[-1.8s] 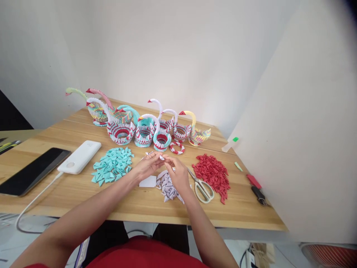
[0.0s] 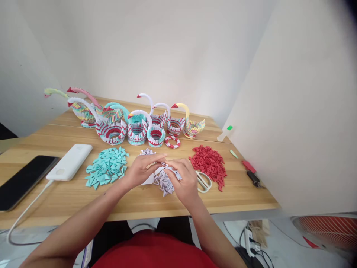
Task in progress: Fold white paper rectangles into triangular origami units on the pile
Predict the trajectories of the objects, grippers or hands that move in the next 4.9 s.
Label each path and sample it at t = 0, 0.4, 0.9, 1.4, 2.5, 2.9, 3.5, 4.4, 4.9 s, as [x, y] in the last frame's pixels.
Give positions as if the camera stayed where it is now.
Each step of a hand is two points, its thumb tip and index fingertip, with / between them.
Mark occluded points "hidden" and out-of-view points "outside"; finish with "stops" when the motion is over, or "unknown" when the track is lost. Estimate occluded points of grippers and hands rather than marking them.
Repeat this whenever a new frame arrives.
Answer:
folded white triangular origami unit: [156, 163] [152, 163] [147, 158] hidden hidden hidden hidden hidden hidden
white paper rectangle: [148, 179] [148, 179] [148, 179] [140, 178] [160, 152] [158, 154] [159, 156] stops
left hand: [162, 166]/[168, 155] [162, 165]/[166, 150] [157, 156]/[159, 148] [155, 155]/[159, 149] [157, 151]/[155, 157] [159, 159]/[158, 153] [160, 159]/[160, 159] [160, 159]/[159, 163] [160, 160]/[158, 163]
right hand: [168, 169]/[164, 163] [179, 166]/[177, 167] [158, 180]/[155, 173] [144, 183]/[144, 177] [165, 154]/[163, 155] [165, 156]/[164, 158] [164, 156]/[163, 151] [164, 156]/[163, 149] [162, 158]/[159, 151]

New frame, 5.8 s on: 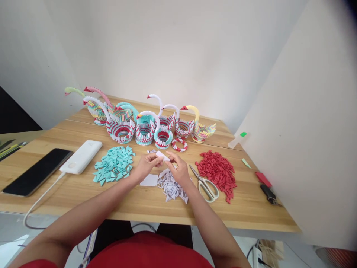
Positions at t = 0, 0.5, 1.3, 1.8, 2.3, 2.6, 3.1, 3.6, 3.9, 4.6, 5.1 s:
white paper rectangle: [163, 156] [162, 157] [166, 162] [166, 163] [165, 162] [165, 163] [167, 162] [166, 163] [167, 164] [165, 162] [170, 158]
left hand: [164, 157]/[161, 163] [162, 158]/[160, 164] [163, 164]/[161, 168] [164, 165]/[161, 169] [165, 165]/[163, 168] [165, 165]/[161, 170] [165, 162]/[163, 165] [165, 164]/[161, 169] [166, 165]/[164, 170] [166, 164]/[162, 168] [169, 158]/[168, 158]
right hand: [168, 161]/[167, 152] [168, 163]/[164, 163] [169, 161]/[168, 161] [169, 161]/[165, 160] [169, 162]/[166, 161] [168, 163]/[165, 162] [171, 161]/[169, 163] [169, 162]/[167, 164] [168, 163]/[168, 166] [170, 161]/[167, 162] [176, 157]/[171, 153]

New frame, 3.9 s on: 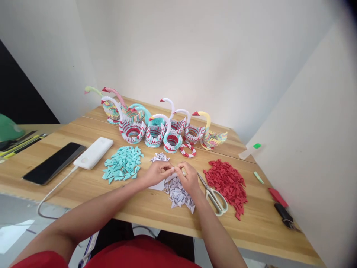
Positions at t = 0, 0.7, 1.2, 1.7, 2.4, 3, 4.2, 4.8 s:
white paper rectangle: [175, 169] [173, 167] [179, 163] [176, 162] [173, 160] [175, 160] [174, 165] [172, 165]
left hand: [174, 170]/[171, 175] [174, 169]/[170, 172] [178, 164]/[176, 163] [174, 162]/[173, 160] [173, 161]/[172, 166] [174, 164]/[174, 169] [175, 164]/[172, 165] [173, 163]/[171, 167]
right hand: [176, 168]/[176, 172] [178, 166]/[175, 167] [185, 163]/[180, 159] [179, 165]/[176, 164] [179, 165]/[175, 164] [180, 163]/[179, 164] [177, 165]/[175, 160] [177, 165]/[174, 166]

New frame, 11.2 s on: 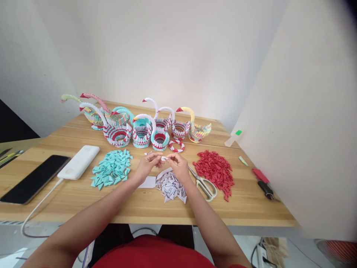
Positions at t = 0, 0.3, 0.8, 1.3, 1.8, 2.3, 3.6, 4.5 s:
left hand: [162, 157]/[163, 156] [163, 158]/[163, 161] [165, 161]/[163, 164] [163, 159]/[162, 163] [163, 160]/[162, 164] [163, 159]/[161, 164] [163, 162]/[163, 166] [163, 161]/[160, 167]

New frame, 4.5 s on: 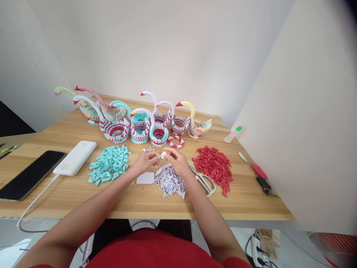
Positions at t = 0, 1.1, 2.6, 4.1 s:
right hand: [166, 155]/[163, 149] [166, 154]/[166, 161] [166, 154]/[166, 161] [166, 155]/[163, 155]

